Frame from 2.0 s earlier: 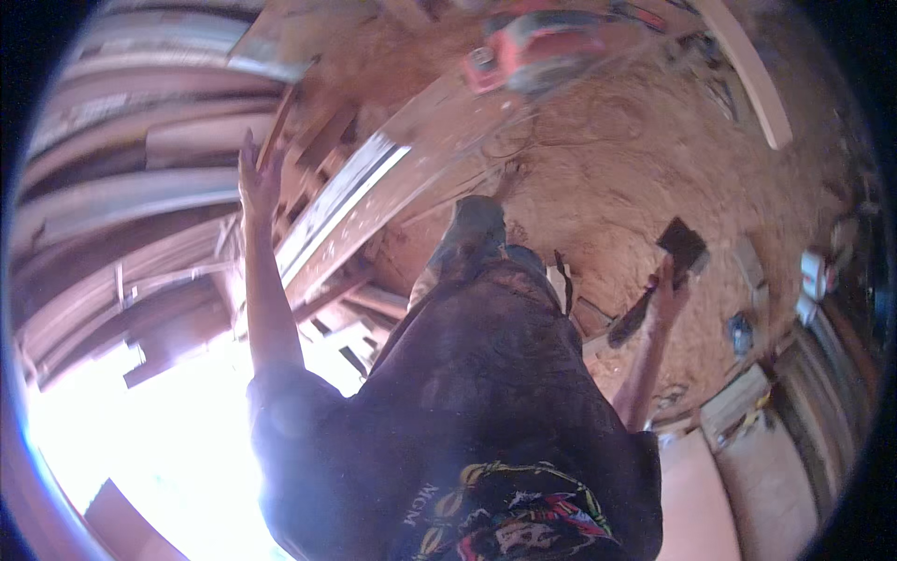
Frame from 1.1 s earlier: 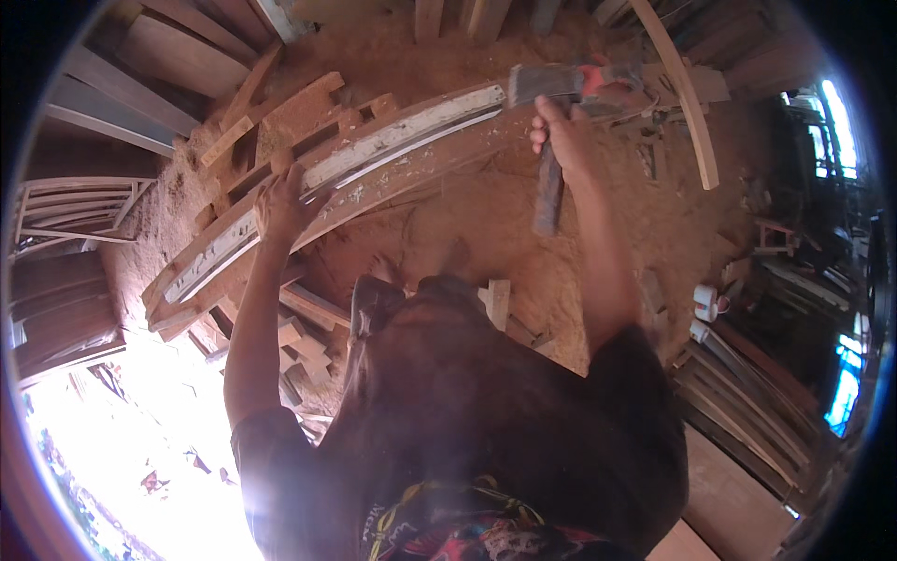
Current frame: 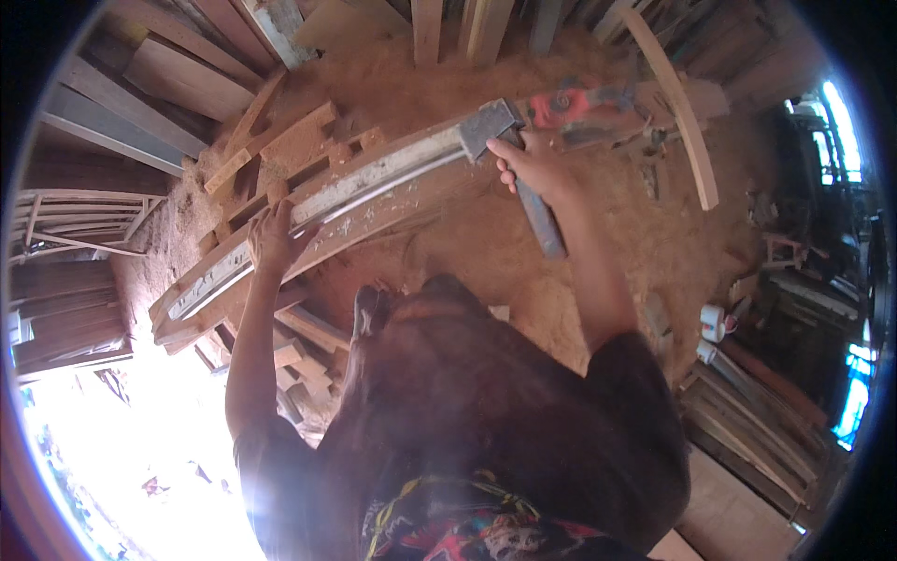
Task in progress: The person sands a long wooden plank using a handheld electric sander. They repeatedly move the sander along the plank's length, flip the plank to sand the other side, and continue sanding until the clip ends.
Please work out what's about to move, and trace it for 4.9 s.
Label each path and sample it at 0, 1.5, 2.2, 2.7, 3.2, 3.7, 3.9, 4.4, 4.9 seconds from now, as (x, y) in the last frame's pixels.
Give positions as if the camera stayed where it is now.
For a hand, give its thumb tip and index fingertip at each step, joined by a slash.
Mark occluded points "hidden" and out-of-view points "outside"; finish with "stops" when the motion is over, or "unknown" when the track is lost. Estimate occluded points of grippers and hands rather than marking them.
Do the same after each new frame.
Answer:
hatchet with dark handle: (512, 161) (502, 157) (514, 144) (512, 147) (500, 161) (465, 180) (471, 164) (443, 189) (502, 169)
long whitish wooden plank: (329, 201) (321, 201) (327, 197) (324, 202) (322, 202) (306, 209) (302, 216) (310, 213) (333, 208)
left hand: (318, 225)/(292, 207) (316, 220)/(291, 203) (321, 223)/(294, 200) (319, 225)/(292, 204) (314, 226)/(290, 207) (321, 224)/(294, 196) (289, 234)/(264, 207) (297, 235)/(269, 219) (301, 237)/(275, 223)
right hand: (490, 141)/(501, 154) (482, 133)/(490, 146) (493, 128)/(497, 138) (493, 132)/(502, 142) (478, 142)/(487, 153) (452, 163)/(455, 174) (456, 146)/(460, 158) (423, 171)/(431, 184) (473, 158)/(489, 160)

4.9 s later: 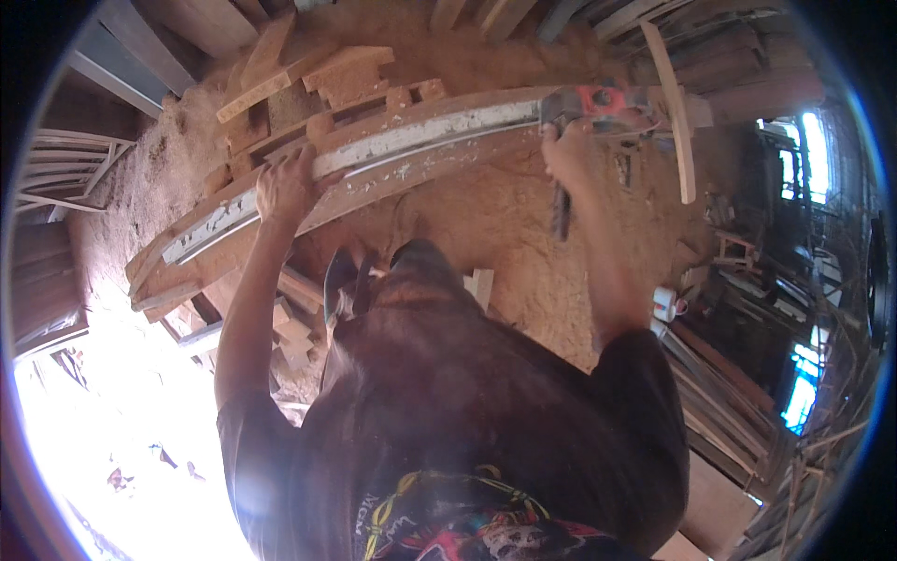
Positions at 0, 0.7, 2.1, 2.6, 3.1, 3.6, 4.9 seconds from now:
hatchet with dark handle: (562, 140) (446, 150) (472, 148) (472, 158) (256, 204) (519, 137) (549, 157)
long whitish wooden plank: (367, 150) (348, 156) (353, 153) (343, 162) (348, 152) (334, 169) (351, 159)
left hand: (345, 174)/(309, 157) (347, 175)/(309, 157) (347, 174)/(310, 156) (329, 176)/(299, 153) (200, 228)/(180, 230) (196, 234)/(182, 233) (178, 243)/(171, 236)
right hand: (542, 126)/(547, 130) (430, 137)/(438, 151) (456, 130)/(460, 141) (463, 141)/(467, 155) (236, 213)/(254, 204) (503, 122)/(509, 133) (531, 137)/(534, 148)

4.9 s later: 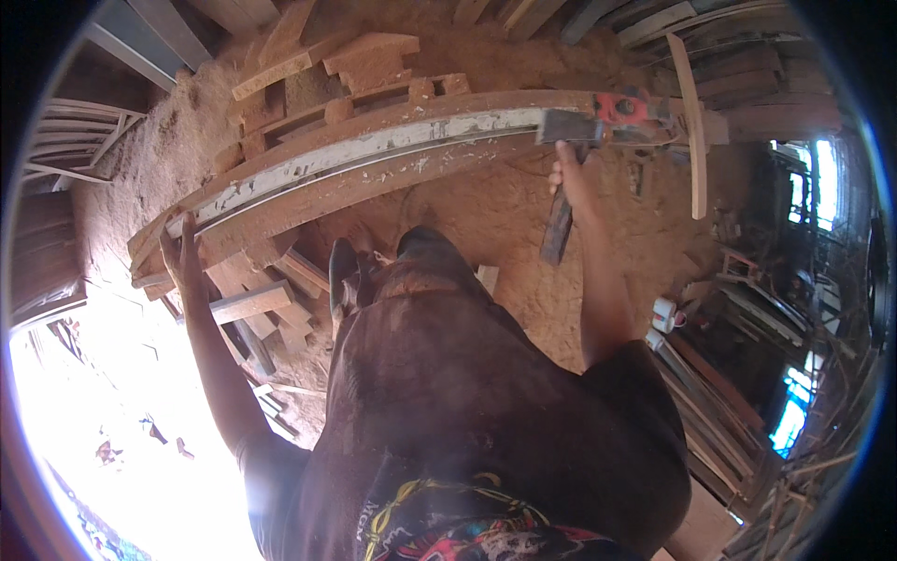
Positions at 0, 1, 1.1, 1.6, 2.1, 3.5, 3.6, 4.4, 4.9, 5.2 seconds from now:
hatchet with dark handle: (568, 161) (502, 141) (497, 150) (506, 140) (506, 147) (291, 191) (306, 189) (556, 276) (669, 145) (667, 124)
left hand: (185, 219)/(178, 212) (186, 214)/(176, 211) (187, 213)/(177, 210) (185, 213)/(174, 209) (183, 216)/(176, 212) (181, 213)/(178, 208) (178, 215)/(177, 209) (189, 210)/(167, 249) (424, 115)/(351, 170) (444, 119)/(378, 156)
right hand: (551, 140)/(553, 151) (489, 121)/(489, 133) (479, 138)/(482, 149) (482, 123)/(489, 135) (489, 127)/(494, 138) (273, 182)/(286, 179) (289, 178)/(301, 176) (553, 256)/(551, 264) (656, 152)/(663, 149) (657, 131)/(668, 124)

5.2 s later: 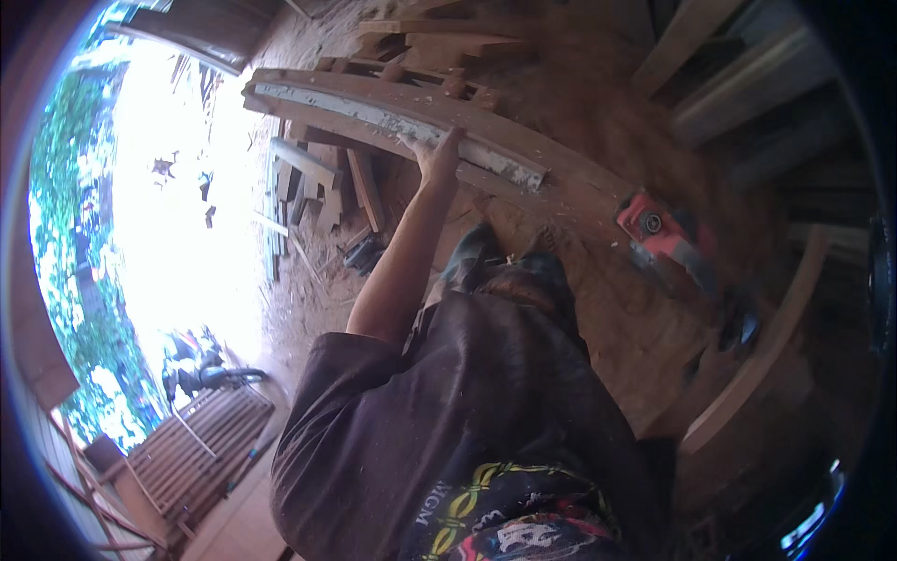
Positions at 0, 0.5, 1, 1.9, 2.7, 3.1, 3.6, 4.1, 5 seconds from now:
long whitish wooden plank: (399, 126) (396, 155) (359, 171) (352, 198) (394, 137) (402, 142) (407, 149) stops
red handheld electric sander (planer): (667, 244) (667, 244) (667, 244) (667, 244) (667, 244) (662, 239) (556, 194) (446, 149) (384, 115)
left hand: (454, 133)/(402, 133) (440, 179)/(439, 167) (425, 201)/(447, 194) (417, 226)/(456, 202) (479, 180)/(484, 194) (525, 203)/(470, 165) (503, 239)/(467, 205) (460, 283)/(427, 285) (436, 240)/(424, 237)
right hand: (715, 329)/(736, 334) (629, 210)/(638, 191) (488, 207)/(505, 209) (456, 276)/(435, 219) (643, 195)/(651, 174) (687, 232)/(682, 256) (586, 199)/(597, 217) (426, 114)/(449, 134) (362, 91)/(377, 115)

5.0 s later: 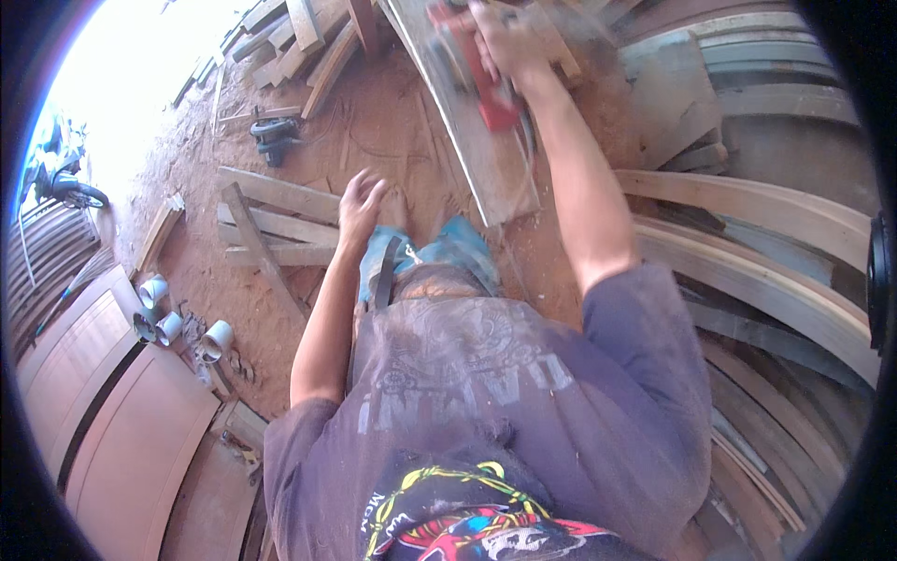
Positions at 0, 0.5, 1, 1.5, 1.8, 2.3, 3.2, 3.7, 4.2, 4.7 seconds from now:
long whitish wooden plank: (469, 105) (453, 77) (419, 20) (427, 49) (441, 55) (422, 15) (422, 27) (456, 43) (420, 19) (420, 19)
red handheld electric sander (planer): (476, 59) (544, 212) outside outside (524, 158) outside (484, 28) (558, 227) (427, 29) (501, 184)
left hand: (379, 187)/(365, 174) (404, 58)/(390, 45) (426, 85)/(412, 59) (408, 55)/(402, 37) (404, 32)/(392, 14) (406, 50)/(394, 30) (401, 56)/(386, 18) (429, 116)/(503, 90) (356, 141)/(322, 99) (299, 251)/(293, 255)
right hand: (484, 21)/(461, 48) (557, 240)/(551, 264) (491, 39)/(485, 69) outside/(449, 8) (550, 221)/(542, 250) (491, 45)/(493, 79) (523, 114)/(520, 154) (547, 269)/(537, 281) (449, 31)/(445, 54) (539, 241)/(534, 261)

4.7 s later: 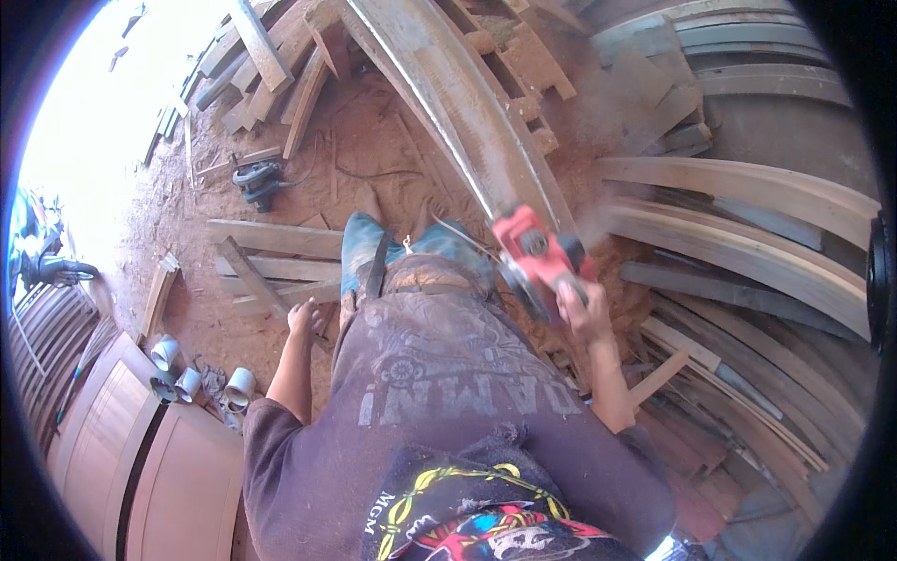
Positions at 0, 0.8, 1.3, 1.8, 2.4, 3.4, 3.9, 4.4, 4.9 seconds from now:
long whitish wooden plank: (462, 112) (457, 93) (401, 15) outside (416, 37) (412, 38) (406, 36) (404, 24) (385, 12)
red handheld electric sander (planer): (541, 264) (548, 233) (503, 118) outside (532, 175) (494, 110) (523, 185) outside (414, 31)
left hand: (312, 295)/(306, 298) (408, 69)/(394, 51) (414, 94)/(388, 69) (432, 102)/(404, 75) (403, 82)/(384, 61) (410, 81)/(390, 60) (406, 87)/(387, 63) (424, 105)/(405, 69) (376, 103)/(366, 83)
right hand: (561, 277)/(556, 293) (575, 244)/(570, 264) (524, 115)/(525, 151) outside (556, 186)/(545, 215) (516, 94)/(512, 132) (551, 190)/(544, 222) outside (437, 14)/(426, 41)

